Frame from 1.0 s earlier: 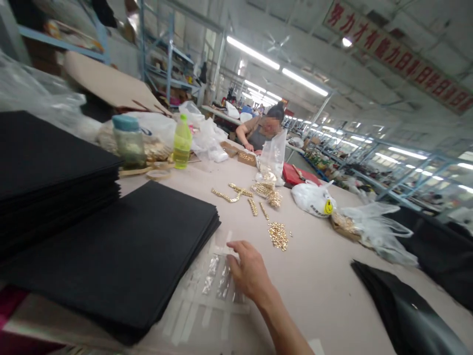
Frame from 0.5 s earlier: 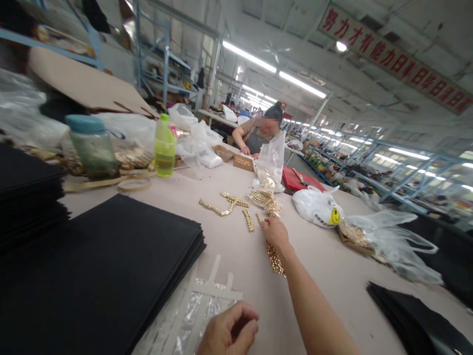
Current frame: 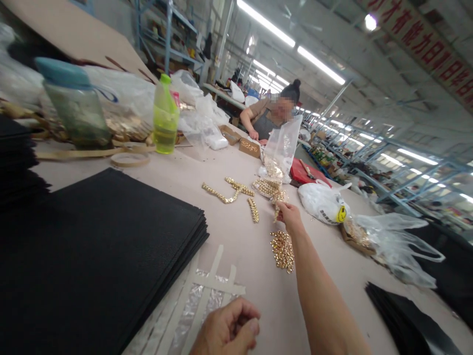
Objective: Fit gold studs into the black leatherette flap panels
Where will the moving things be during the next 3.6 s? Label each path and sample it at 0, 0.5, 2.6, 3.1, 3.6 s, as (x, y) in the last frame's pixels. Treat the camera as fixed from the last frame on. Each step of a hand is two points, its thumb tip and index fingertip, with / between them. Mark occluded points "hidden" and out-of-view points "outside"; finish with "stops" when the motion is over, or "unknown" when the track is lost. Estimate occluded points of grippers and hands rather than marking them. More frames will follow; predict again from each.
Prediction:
strip of gold studs: (276, 212) outside hidden hidden hidden
left hand: (258, 322)/(257, 323) (247, 295)/(269, 313) unknown
right hand: (275, 199)/(274, 206) (274, 314)/(265, 306) unknown

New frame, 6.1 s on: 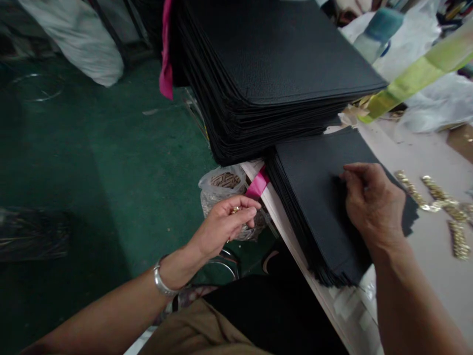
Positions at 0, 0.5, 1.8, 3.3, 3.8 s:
strip of gold studs: (235, 210) (224, 197) (316, 315) hidden hidden
black leatherette flap panel: (336, 197) (339, 200) (341, 298) (375, 325) (365, 319)
small gold stud: hidden hidden (401, 315) (410, 352) outside
left hand: (257, 209)/(259, 208) (243, 196)/(247, 198) (366, 336)/(346, 324) outside/(386, 346) (406, 354)/outside
right hand: (348, 174)/(347, 169) (343, 174)/(345, 171) (405, 320)/(397, 307) outside/(404, 350) outside

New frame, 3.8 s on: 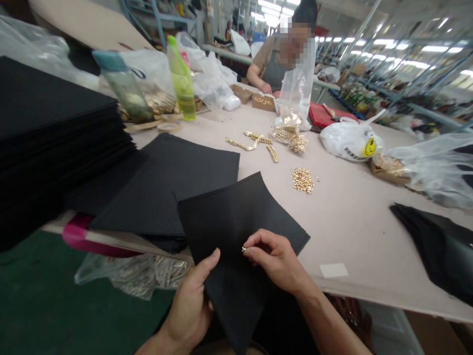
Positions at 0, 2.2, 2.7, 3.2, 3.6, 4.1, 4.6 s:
black leatherette flap panel: (238, 247) hidden hidden (269, 241) (272, 235) (273, 236) (272, 229)
small gold stud: (243, 249) hidden hidden (274, 248) stops
right hand: (247, 249)/(247, 250) (292, 196)/(287, 189) (296, 176)/(293, 176) (307, 174)/(303, 178) (280, 247)/(279, 251) (277, 245)/(276, 249) (277, 245)/(278, 249)

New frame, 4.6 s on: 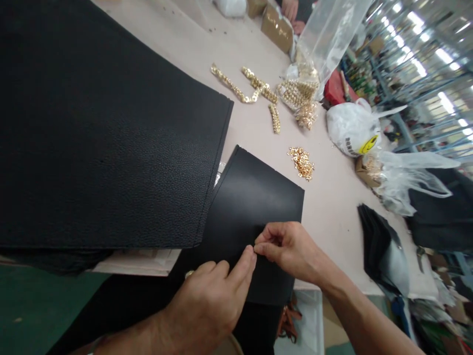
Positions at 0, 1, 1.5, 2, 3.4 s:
strip of gold studs: (189, 274) hidden hidden (249, 289) outside
black leatherette flap panel: (255, 227) (262, 239) (329, 227) stops
small gold stud: (254, 248) (265, 259) (327, 226) (350, 242) hidden
right hand: (257, 248)/(258, 252) (313, 253)/(311, 227) (361, 251)/(360, 243) (359, 262)/(363, 248) outside

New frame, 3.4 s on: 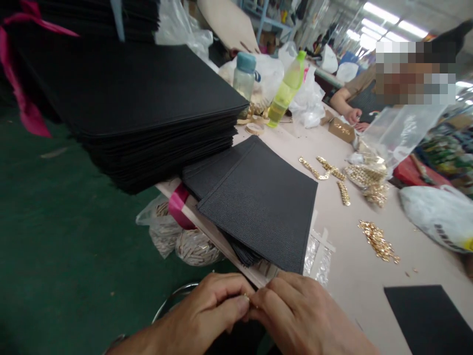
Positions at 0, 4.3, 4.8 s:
strip of gold studs: (246, 297) (332, 318) hidden
black leatherette flap panel: (262, 200) (332, 271) hidden
left hand: (253, 300)/(252, 327) (321, 298)/(358, 292) unknown

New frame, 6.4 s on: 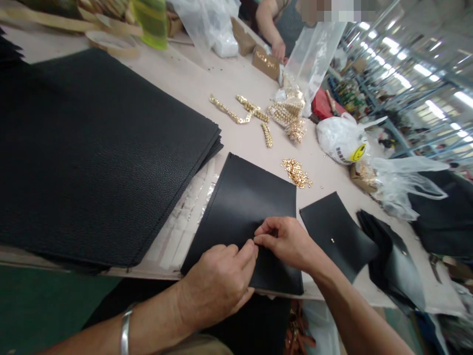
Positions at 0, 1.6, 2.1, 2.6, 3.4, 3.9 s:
strip of gold studs: hidden hidden hidden (254, 256) (145, 325) outside
black leatherette flap panel: (250, 227) (330, 241) (318, 230) (339, 245) stops
black leatherette flap panel: (103, 158) (103, 158) (103, 158) (103, 158) (103, 158) (98, 167)
small gold stud: (255, 240) (398, 278) (356, 247) (398, 280) stops
right hand: (258, 239)/(258, 242) (374, 250)/(375, 238) (359, 251)/(363, 244) (365, 255)/(367, 247) (159, 330)/(136, 343) (80, 158)/(77, 160)

